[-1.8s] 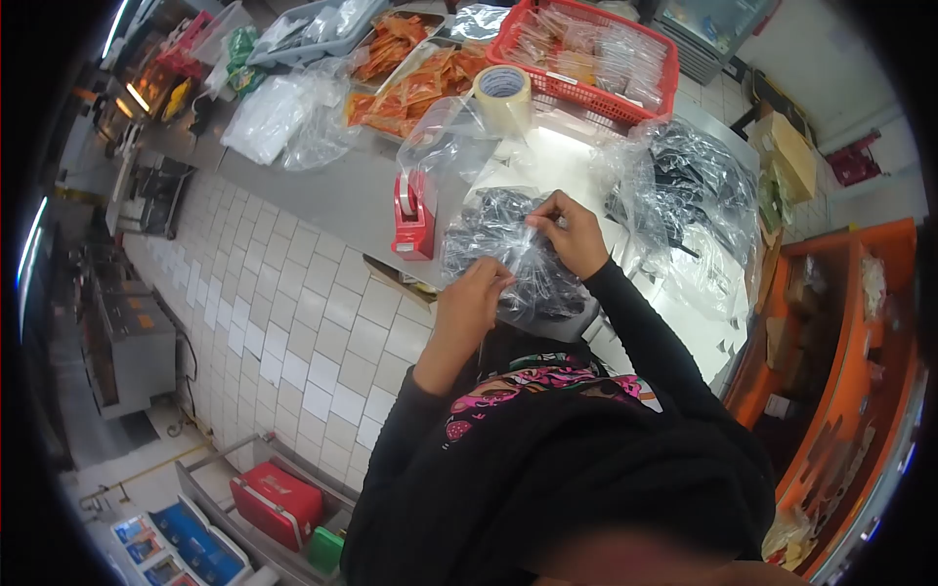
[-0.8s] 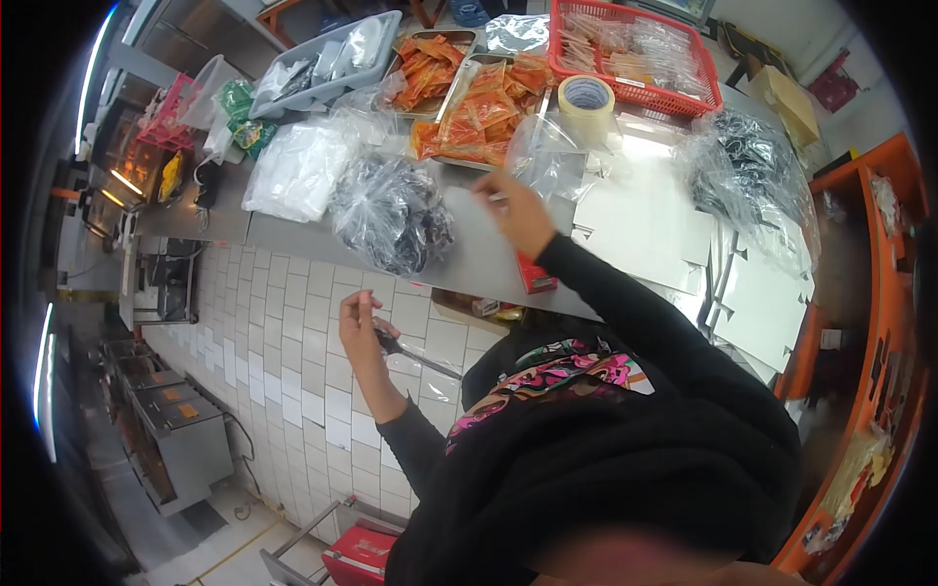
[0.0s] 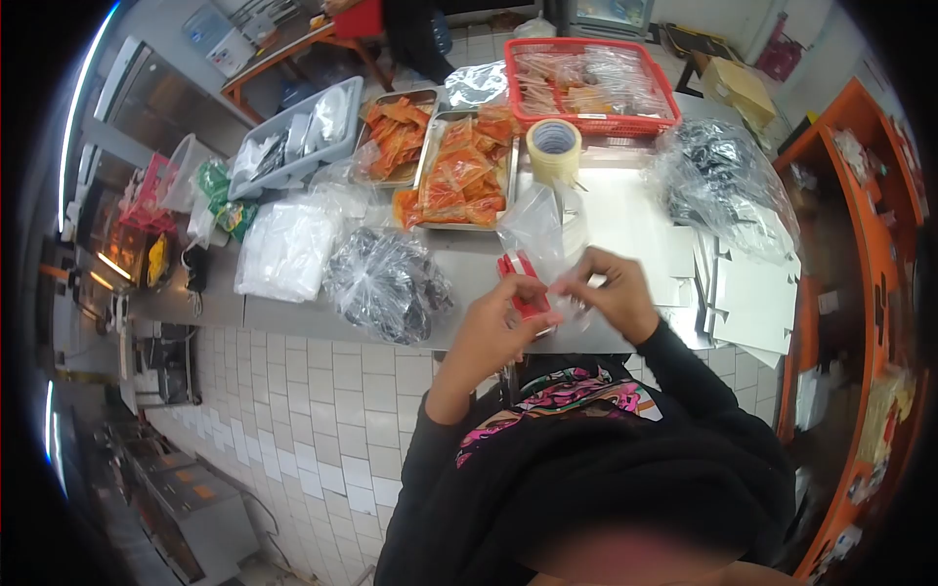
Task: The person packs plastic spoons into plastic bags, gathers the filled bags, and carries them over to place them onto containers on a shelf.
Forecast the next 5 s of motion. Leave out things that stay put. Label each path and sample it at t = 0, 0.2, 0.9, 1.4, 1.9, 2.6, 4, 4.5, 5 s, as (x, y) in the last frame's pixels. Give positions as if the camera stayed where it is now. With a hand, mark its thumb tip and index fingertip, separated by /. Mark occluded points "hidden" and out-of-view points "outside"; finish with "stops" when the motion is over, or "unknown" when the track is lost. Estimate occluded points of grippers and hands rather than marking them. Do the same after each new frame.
clear plastic bag: (539, 242) (562, 259) (557, 299) (529, 298) (593, 303) (679, 282) (635, 267) (634, 278) (640, 255)
single wrapped black spoon: (506, 381) (527, 386) (482, 424) (437, 384) (505, 380) (650, 359) (607, 342) (578, 353) (665, 289)
left hand: (554, 315)/(536, 296) (568, 317)/(545, 303) (468, 325)/(476, 327) (417, 296)/(401, 308) (544, 286)/(553, 240) (621, 293)/(614, 291) (592, 264)/(603, 242) (579, 303)/(604, 296) (624, 229)/(619, 231)
right hand: (567, 282)/(566, 282) (560, 310)/(563, 297) (663, 236)/(653, 236) (627, 291)/(643, 271) (645, 257)/(646, 244) (749, 251)/(729, 233) (672, 295)/(661, 275) (651, 269)/(646, 230) (747, 185)/(747, 181)

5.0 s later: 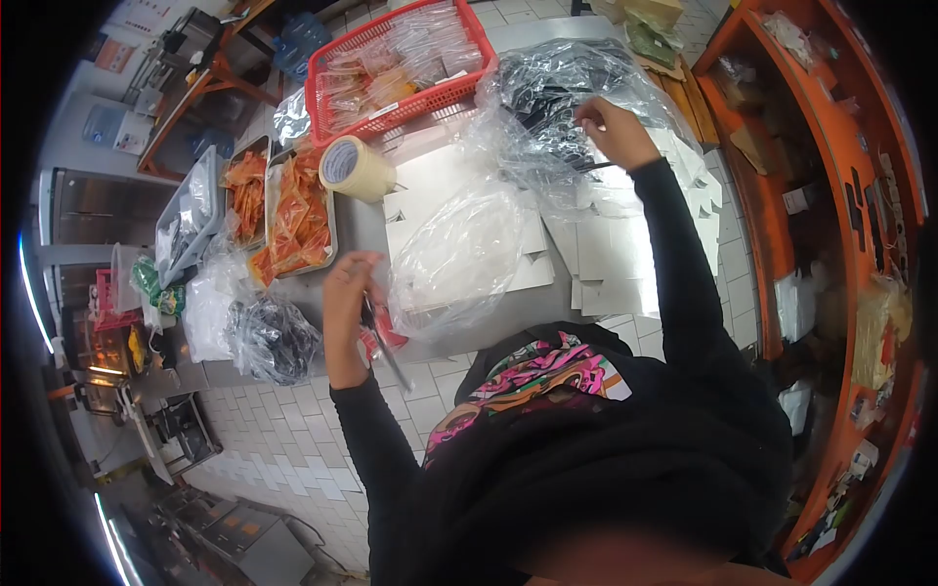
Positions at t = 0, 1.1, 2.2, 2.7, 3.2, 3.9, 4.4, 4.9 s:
single wrapped black spoon: (384, 346) (485, 271) (433, 316) stops
small bunch of wrapped black spoons: hidden (695, 136) (446, 316) (494, 315) (509, 350) (495, 331) (499, 331) (493, 327)
left hand: (381, 260)/(386, 259) (461, 272)/(444, 253) (462, 318)/(471, 290) (544, 347)/(500, 295) (538, 342)/(522, 309) (525, 344)/(505, 297) (521, 327)/(496, 303) (518, 321)/(493, 279)
right hand: (580, 122)/(581, 115) (687, 151)/(691, 131) (517, 300)/(504, 272) (519, 317)/(514, 283) (553, 342)/(547, 293) (558, 321)/(551, 302) (561, 312)/(555, 304) (571, 313)/(570, 283)

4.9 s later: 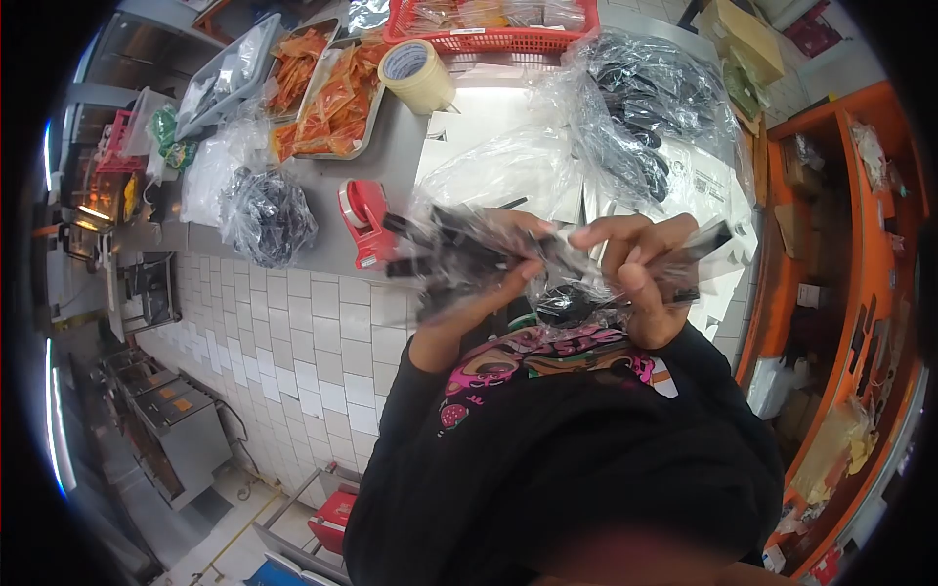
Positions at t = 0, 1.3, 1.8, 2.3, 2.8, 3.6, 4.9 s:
small bunch of wrapped black spoons: (520, 267) (526, 244) (556, 264) (562, 280) (563, 273) (562, 262) (569, 231)
left hand: (541, 274)/(534, 220) (545, 273)/(540, 238) (561, 294)/(547, 239) (561, 293)/(553, 246) (561, 300)/(558, 242) (567, 304)/(563, 243) (513, 264)/(490, 218)
right hand: (616, 281)/(627, 250) (547, 271)/(571, 195) (557, 274)/(575, 227) (559, 287)/(589, 267) (565, 273)/(576, 247) (560, 284)/(585, 252) (566, 226)/(571, 191)

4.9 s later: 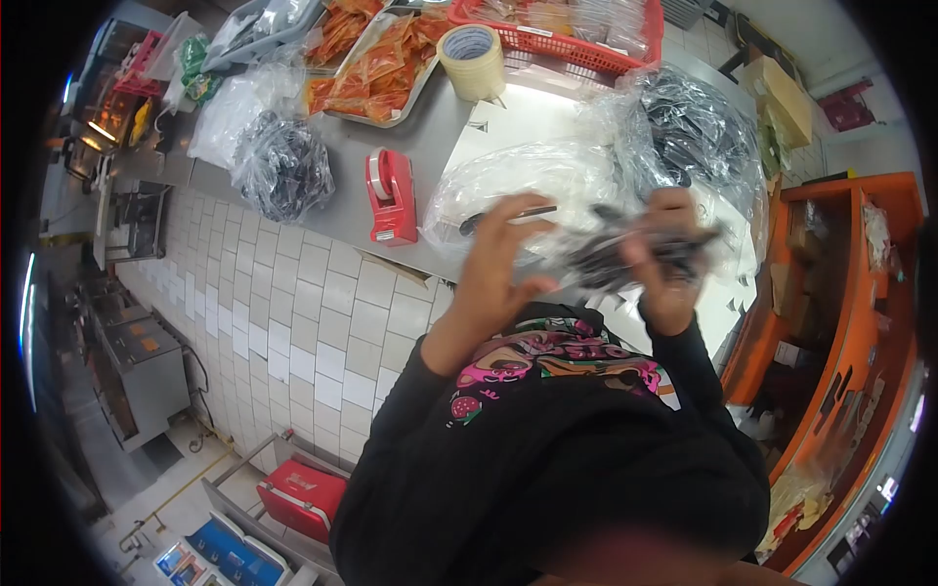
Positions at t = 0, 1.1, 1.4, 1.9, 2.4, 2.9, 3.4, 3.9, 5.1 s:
small bunch of wrapped black spoons: (623, 253) (527, 202) stops
large bag of wrapped black spoons: (689, 135) (689, 135) (689, 135) (688, 138) (688, 153) (705, 160) (716, 180) (720, 178) (725, 177)
left hand: (565, 273)/(550, 223) (454, 199)/(432, 164) (452, 187)/(426, 150) (448, 204)/(420, 167) (428, 229)/(399, 184) (431, 217)/(412, 172) (505, 217)/(492, 169) (644, 192)/(649, 163) (586, 300)/(598, 269)
right hand: (625, 249)/(638, 218) (689, 158)/(684, 161) (721, 107)/(727, 91) (686, 126)/(694, 86) (699, 132)/(702, 99) (705, 124)/(704, 117) (724, 194)/(729, 180) (742, 236)/(750, 215) (616, 299)/(627, 266)

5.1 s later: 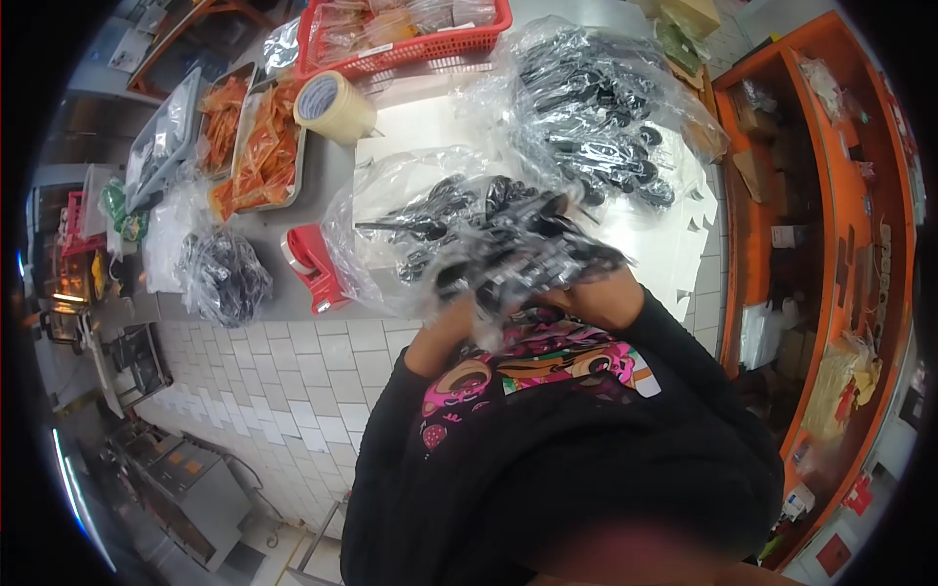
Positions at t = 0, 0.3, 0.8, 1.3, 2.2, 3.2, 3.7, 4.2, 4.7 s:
large bunch of wrapped black spoons: (525, 256) (487, 252) (466, 272) (441, 307) (427, 260) (335, 369) (379, 363) (357, 361) (293, 382)
left hand: (515, 297)/(515, 261) (502, 295)/(498, 273) (465, 303)/(472, 282) (475, 309)/(468, 273) (473, 295)/(461, 265) (341, 365)/(310, 335) (383, 276)/(366, 236) (373, 275)/(360, 236) (320, 313)/(313, 271)
right hand: (536, 290)/(534, 251) (530, 294)/(544, 211) (579, 263)/(580, 225) (641, 202)/(637, 172) (572, 280)/(545, 259) (426, 237)/(388, 218) (403, 296)/(391, 281) (374, 301)/(355, 284) (307, 341)/(260, 324)

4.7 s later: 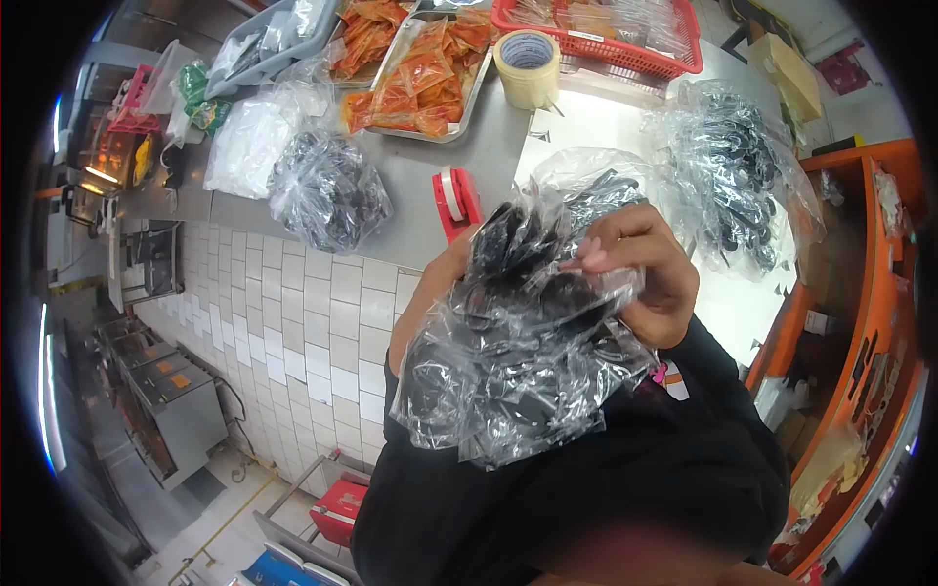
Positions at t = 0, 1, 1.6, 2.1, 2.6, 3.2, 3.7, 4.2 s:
large bunch of wrapped black spoons: (520, 337) (499, 346) (505, 363) (491, 308) (434, 243) (461, 222) (515, 186) (480, 190)
left hand: (549, 268)/(553, 222) (478, 277)/(502, 248) (498, 305)/(525, 255) (537, 267)/(544, 234) (492, 260)/(495, 212) (496, 266)/(480, 224) (553, 264)/(534, 208) (523, 240)/(513, 196)
right hand: (605, 295)/(591, 261) (564, 317)/(555, 272) (580, 319)/(572, 234) (589, 223)/(584, 173) (640, 168)/(636, 141) (578, 206)/(565, 180) (550, 209)/(576, 167) (579, 199)/(576, 180)

